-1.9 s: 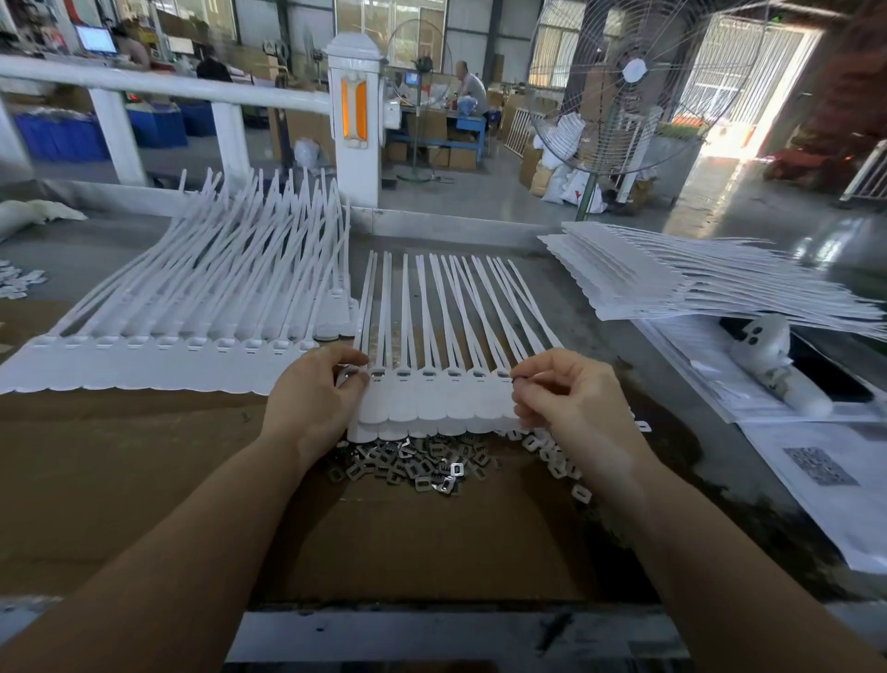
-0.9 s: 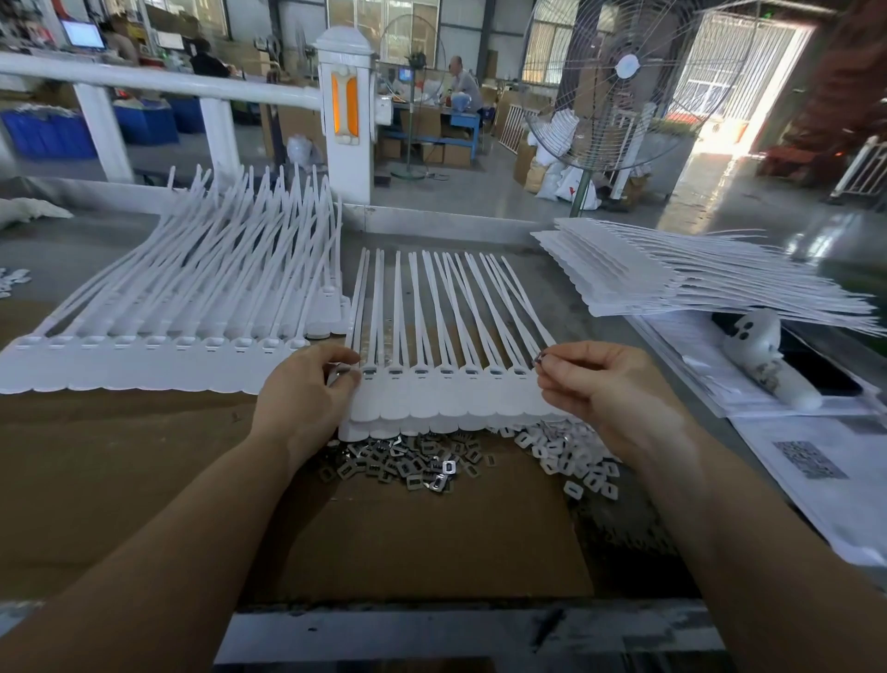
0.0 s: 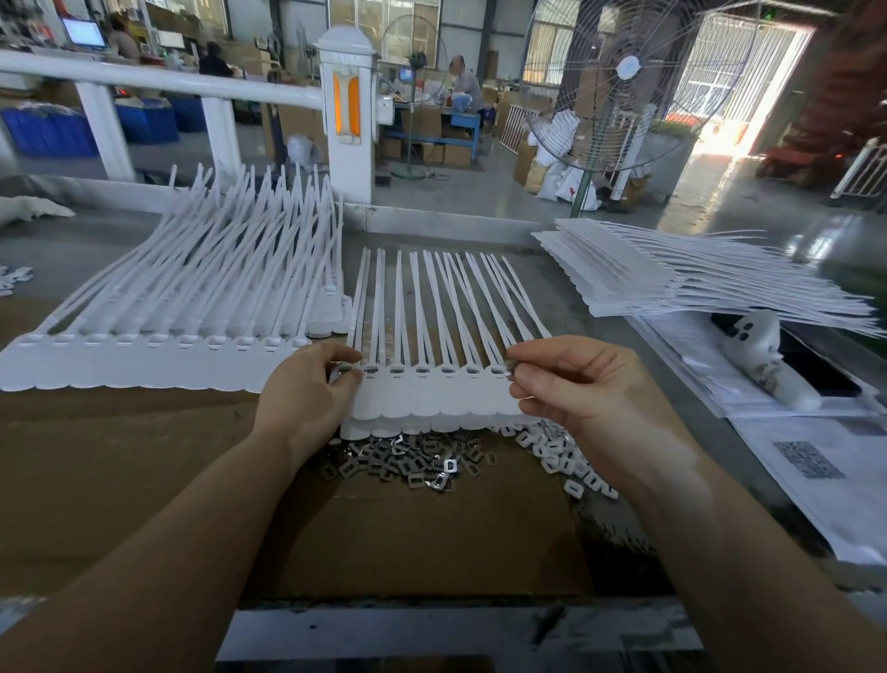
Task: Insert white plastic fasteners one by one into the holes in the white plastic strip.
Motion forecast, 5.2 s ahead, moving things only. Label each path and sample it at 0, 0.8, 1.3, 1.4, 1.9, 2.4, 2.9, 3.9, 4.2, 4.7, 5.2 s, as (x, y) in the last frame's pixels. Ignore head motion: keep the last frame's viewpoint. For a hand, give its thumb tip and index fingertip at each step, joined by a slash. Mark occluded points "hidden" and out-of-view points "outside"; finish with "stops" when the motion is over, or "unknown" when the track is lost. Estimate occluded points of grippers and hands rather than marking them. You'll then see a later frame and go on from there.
small square metal clip: (511, 365) (519, 366) (572, 348) (570, 353) (570, 366) (569, 367) (568, 367) hidden hidden hidden hidden
left hand: (354, 360)/(358, 348) (354, 361)/(357, 349) (355, 362)/(358, 350) (356, 363)/(357, 351) (356, 363)/(359, 351) (353, 363)/(357, 350) (355, 361)/(358, 349) (355, 363)/(358, 351) (357, 362)/(358, 350) (358, 363)/(354, 350) (373, 372)/(353, 344)
right hand: (519, 377)/(503, 349) (520, 372)/(512, 351) (577, 351)/(571, 348) (577, 349)/(569, 350) (582, 358)/(569, 364) (581, 358)/(569, 365) (577, 360)/(567, 366) (579, 353)/(565, 354) (553, 350)/(540, 346) (512, 376)/(499, 371) (511, 389)/(502, 386)

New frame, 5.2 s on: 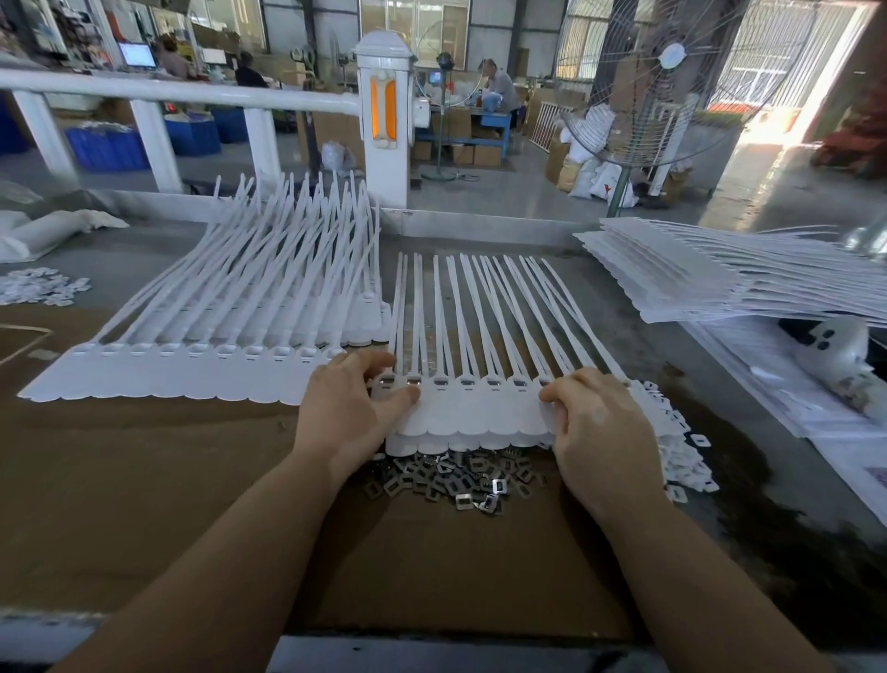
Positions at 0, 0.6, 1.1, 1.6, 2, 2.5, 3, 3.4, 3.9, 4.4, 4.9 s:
right hand: (562, 403)/(552, 400) (564, 418)/(554, 413) (565, 420)/(553, 416) (565, 416)/(553, 415) (567, 418)/(555, 415) (574, 420)/(556, 415) (578, 422)/(556, 415) (575, 419)/(554, 412) stops

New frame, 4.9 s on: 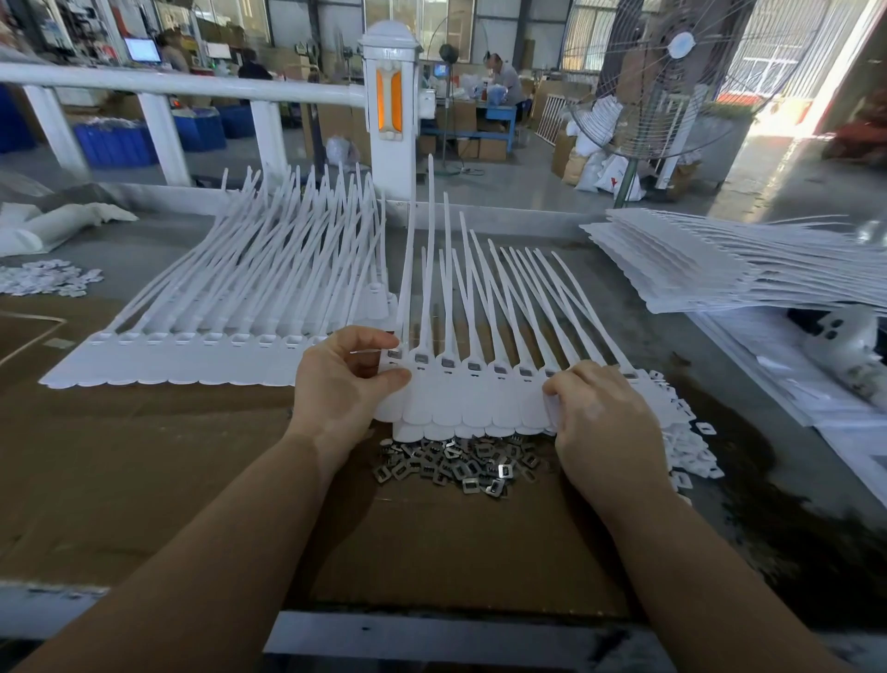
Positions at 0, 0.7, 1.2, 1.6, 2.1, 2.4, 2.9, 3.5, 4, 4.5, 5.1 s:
small white plastic fastener: hidden hidden hidden hidden (602, 448) (592, 449) (514, 380) (470, 359) (402, 342) (390, 357) (393, 360)
left hand: (411, 372)/(400, 347) (410, 371)/(402, 347) (403, 360)/(404, 354) (405, 361)/(403, 355) (406, 361)/(404, 356) (407, 360)/(405, 357) (416, 357)/(421, 354) (467, 366)/(470, 361) (397, 339)/(401, 337) (382, 348)/(389, 346) (385, 349)/(390, 353)
right hand: (574, 407)/(559, 403) (573, 407)/(558, 403) (570, 405)/(556, 400) (585, 378)/(572, 369) (595, 446)/(589, 436) (586, 440)/(581, 440) (511, 382)/(509, 378) (467, 364)/(466, 362) (497, 383)/(491, 386) (499, 393)/(496, 401) (495, 393)/(494, 402)

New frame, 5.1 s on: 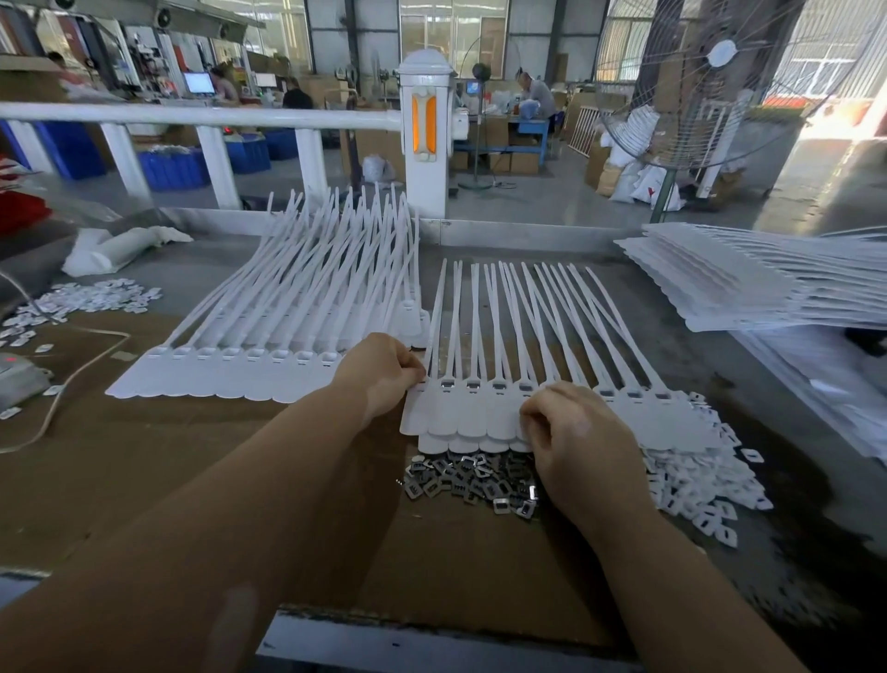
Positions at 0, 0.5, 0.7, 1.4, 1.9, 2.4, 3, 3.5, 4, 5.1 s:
small white plastic fastener: hidden hidden hidden hidden hidden (619, 472) (620, 472) (611, 465) (611, 412) (511, 395)
left hand: (418, 367)/(423, 371) (425, 376)/(417, 362) (423, 375)/(423, 366) (419, 376)/(428, 364) (423, 379)/(434, 370) (431, 378)/(437, 372) stops
right hand: (527, 414)/(526, 422) (530, 417)/(528, 425) (529, 414)/(529, 424) (537, 401)/(535, 398) (556, 411)/(544, 409) (616, 458)/(598, 449) (623, 464)/(607, 450) (602, 455)/(600, 450) (609, 407)/(602, 410) (515, 391)/(507, 384)

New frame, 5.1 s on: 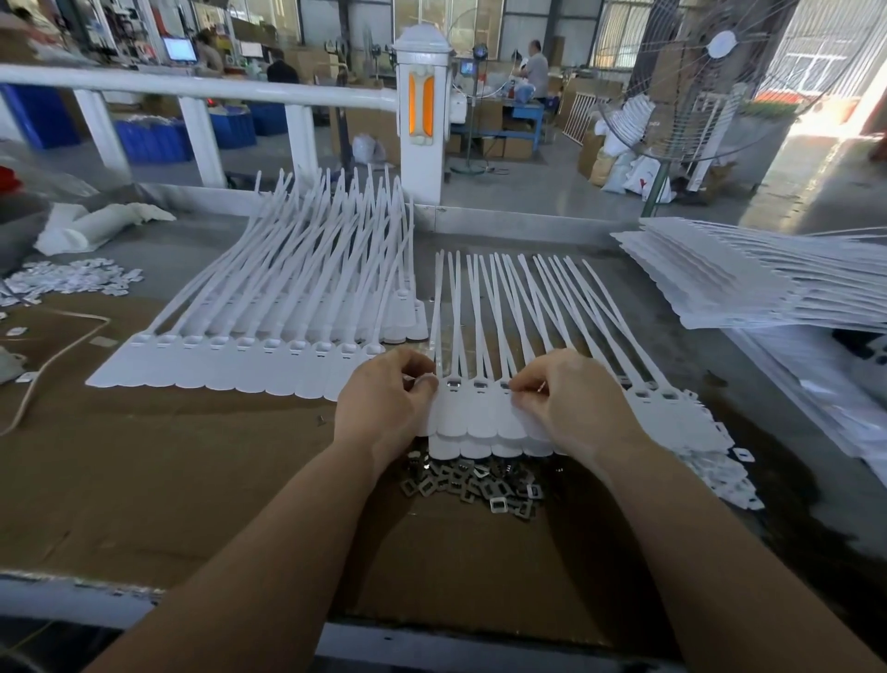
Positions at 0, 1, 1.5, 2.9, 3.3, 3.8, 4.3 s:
small white plastic fastener: (509, 390) (451, 378) (448, 379) hidden hidden hidden hidden
small white plastic fastener: (686, 549) (686, 549) (686, 549) (686, 549) (686, 549) (672, 535) (665, 523)
right hand: (513, 386)/(504, 379) (465, 368)/(454, 366) (461, 376)/(455, 378) (638, 468)/(627, 471) (662, 534)/(676, 534) (649, 528)/(652, 524) (648, 530)/(651, 521)

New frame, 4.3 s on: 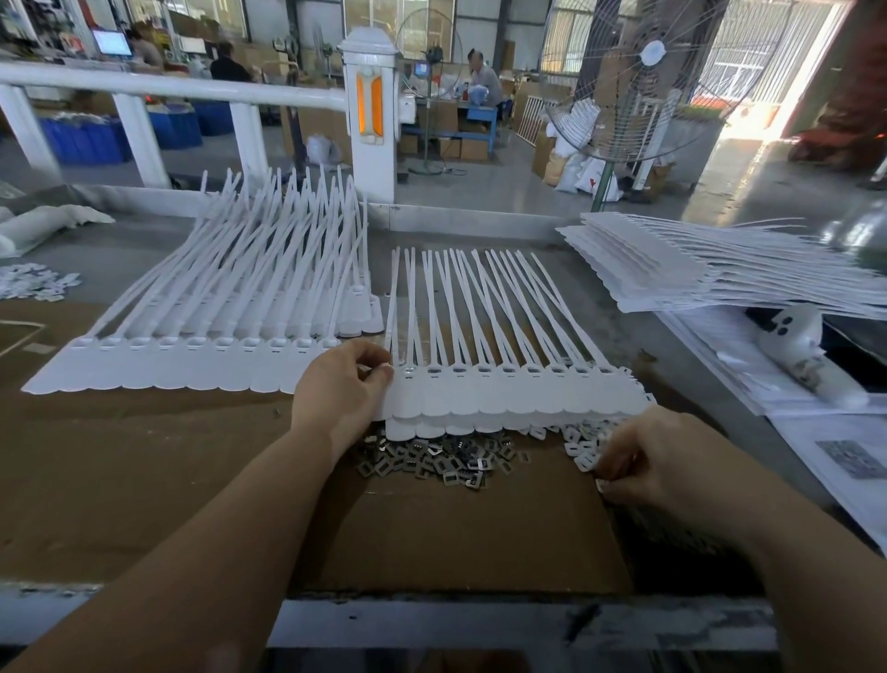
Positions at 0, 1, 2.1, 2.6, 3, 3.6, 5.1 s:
small white plastic fastener: (601, 484) (540, 399) hidden hidden hidden hidden hidden
left hand: (387, 359)/(389, 354) (411, 369)/(395, 352) stops
right hand: (586, 491)/(588, 482) (528, 396)/(541, 396) (497, 367)/(481, 355) (465, 346)/(452, 355) (459, 356)/(447, 357) (458, 362)/(445, 368) (462, 368)/(447, 369)

